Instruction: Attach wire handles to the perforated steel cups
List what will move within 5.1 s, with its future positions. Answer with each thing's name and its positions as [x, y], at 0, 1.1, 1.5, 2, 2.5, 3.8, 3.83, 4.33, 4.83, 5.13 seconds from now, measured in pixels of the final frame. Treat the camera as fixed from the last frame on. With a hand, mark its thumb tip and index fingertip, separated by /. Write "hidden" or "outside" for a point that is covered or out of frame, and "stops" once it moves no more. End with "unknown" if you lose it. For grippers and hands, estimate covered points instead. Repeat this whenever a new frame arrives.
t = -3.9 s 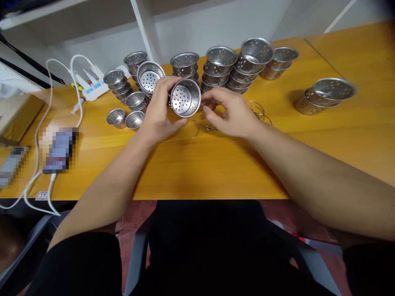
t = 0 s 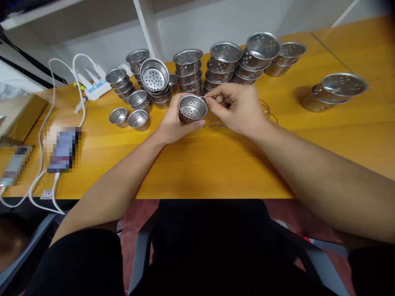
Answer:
perforated steel cup: [193, 109] [198, 113] [192, 113] [193, 112] [190, 110] [145, 88] [138, 88] [113, 108] [117, 110] [112, 112]
curved wire handle: [203, 98] [201, 105] [201, 110] [198, 111] [199, 105] hidden hidden hidden hidden hidden
left hand: [198, 126]/[192, 97] [209, 137]/[200, 103] [204, 130]/[198, 103] [206, 129]/[198, 102] [202, 128]/[195, 99] [158, 109]/[152, 69] [153, 107]/[146, 69] [119, 118]/[106, 95] [121, 117]/[114, 94] [156, 98]/[152, 68]
right hand: [199, 103]/[202, 105] [193, 107]/[199, 107] [201, 120]/[205, 113] [198, 119]/[205, 113] [196, 114]/[202, 105] [207, 97]/[202, 96] [206, 97]/[202, 96] [204, 99]/[197, 96] stops

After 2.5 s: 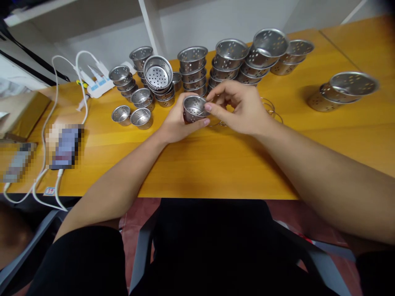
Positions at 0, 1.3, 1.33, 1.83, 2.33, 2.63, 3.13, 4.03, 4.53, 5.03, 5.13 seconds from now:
perforated steel cup: [194, 109] [150, 85] [143, 85] [115, 106] [119, 108] [116, 109] stops
perforated steel cup: [158, 74] [158, 74] [158, 74] [158, 74] [158, 74] [158, 74] [149, 56] [195, 107] stops
left hand: [205, 127]/[198, 97] [162, 107]/[156, 67] [157, 105]/[150, 66] [121, 116]/[109, 93] [123, 115]/[116, 92] [159, 96]/[156, 66] [166, 82]/[151, 79] [206, 122]/[193, 94] [206, 123]/[195, 96] [205, 121]/[193, 94] [204, 120]/[193, 94]
right hand: [200, 112]/[206, 104] [212, 95]/[206, 94] [211, 95]/[206, 94] [209, 97]/[201, 94] [207, 99]/[198, 94] [207, 100]/[200, 97] [207, 98]/[197, 96] [217, 124]/[215, 128] [221, 130]/[224, 131] [224, 136]/[225, 135] [223, 136]/[224, 135]

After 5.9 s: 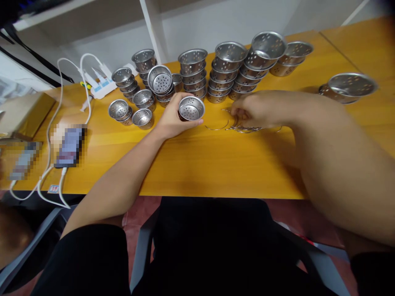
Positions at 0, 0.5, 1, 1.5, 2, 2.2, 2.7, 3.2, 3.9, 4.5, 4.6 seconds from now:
curved wire handle: hidden hidden [224, 115] [222, 113] [219, 108] [218, 107] [213, 95] [208, 97] [208, 100] [203, 108] [201, 108]
left hand: [198, 123]/[193, 98] [198, 122]/[193, 99] [198, 123]/[194, 99] [199, 123]/[192, 99] [200, 123]/[193, 100] [199, 123]/[192, 99] [202, 122]/[193, 98] [207, 119]/[196, 92] [208, 131]/[201, 96] [209, 122]/[203, 104] [208, 120]/[203, 105]
right hand: [241, 123]/[237, 123] [235, 119]/[237, 123] [234, 122]/[236, 125] [232, 117]/[232, 117] [231, 107]/[223, 107] [229, 107]/[221, 107] [218, 97]/[212, 97] [209, 97]/[203, 98] [199, 104]/[207, 106] [199, 106]/[202, 108] [200, 111]/[203, 109]

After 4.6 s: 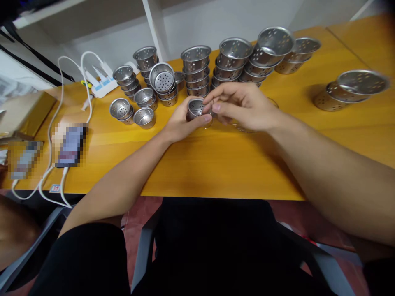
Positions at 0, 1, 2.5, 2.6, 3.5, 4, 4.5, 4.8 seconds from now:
perforated steel cup: [197, 109] [199, 108] [196, 105] [196, 105] [138, 83] [141, 111] [142, 115] [142, 115]
left hand: [211, 119]/[205, 103] [205, 125]/[204, 99] [206, 121]/[200, 93] [205, 120]/[200, 92] [157, 103]/[142, 67] [149, 122]/[145, 107] [155, 98]/[151, 101] [158, 106]/[155, 107]
right hand: [204, 110]/[206, 108] [198, 119]/[211, 112] [204, 124]/[199, 117] [203, 125]/[198, 116] [212, 101]/[209, 90] [212, 100]/[210, 94] [210, 102]/[208, 95] [209, 103]/[208, 96]

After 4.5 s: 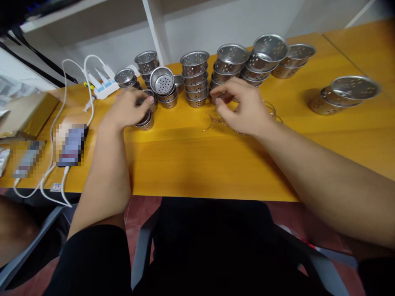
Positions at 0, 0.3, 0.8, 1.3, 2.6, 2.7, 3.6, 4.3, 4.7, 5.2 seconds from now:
perforated steel cup: [162, 81] [162, 81] [162, 81] [159, 76] [195, 112] [195, 113] [195, 112] [196, 111] [195, 109] [191, 105]
curved wire handle: hidden hidden hidden hidden hidden hidden [234, 115] [230, 106] [215, 95] [214, 93]
left hand: [155, 101]/[151, 103] [158, 108]/[155, 109] [158, 103]/[153, 105] [168, 85]/[155, 54] [201, 125]/[193, 105] [201, 125]/[193, 105] [206, 126]/[198, 105] [211, 126]/[201, 102] [210, 123]/[200, 99] [205, 116]/[194, 91]
right hand: [208, 105]/[206, 98] [207, 106]/[206, 99] [208, 104]/[206, 101] [208, 103]/[207, 95] [246, 111]/[248, 112] unknown

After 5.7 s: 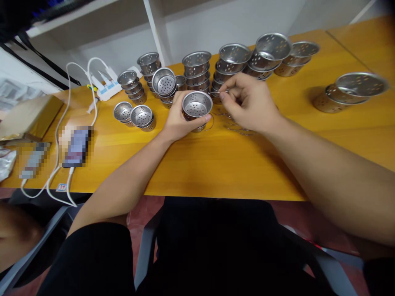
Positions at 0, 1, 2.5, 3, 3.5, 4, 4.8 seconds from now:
left hand: [207, 119]/[198, 95] [205, 121]/[196, 91] [210, 121]/[199, 94] [208, 117]/[198, 88] [210, 122]/[198, 96] [212, 118]/[201, 89] [217, 131]/[204, 94]
right hand: [212, 94]/[215, 90] [209, 101]/[220, 101] [206, 102]/[219, 101] [205, 101]/[218, 101] [206, 101]/[219, 102] [203, 105]/[217, 105] [201, 102]/[211, 101]

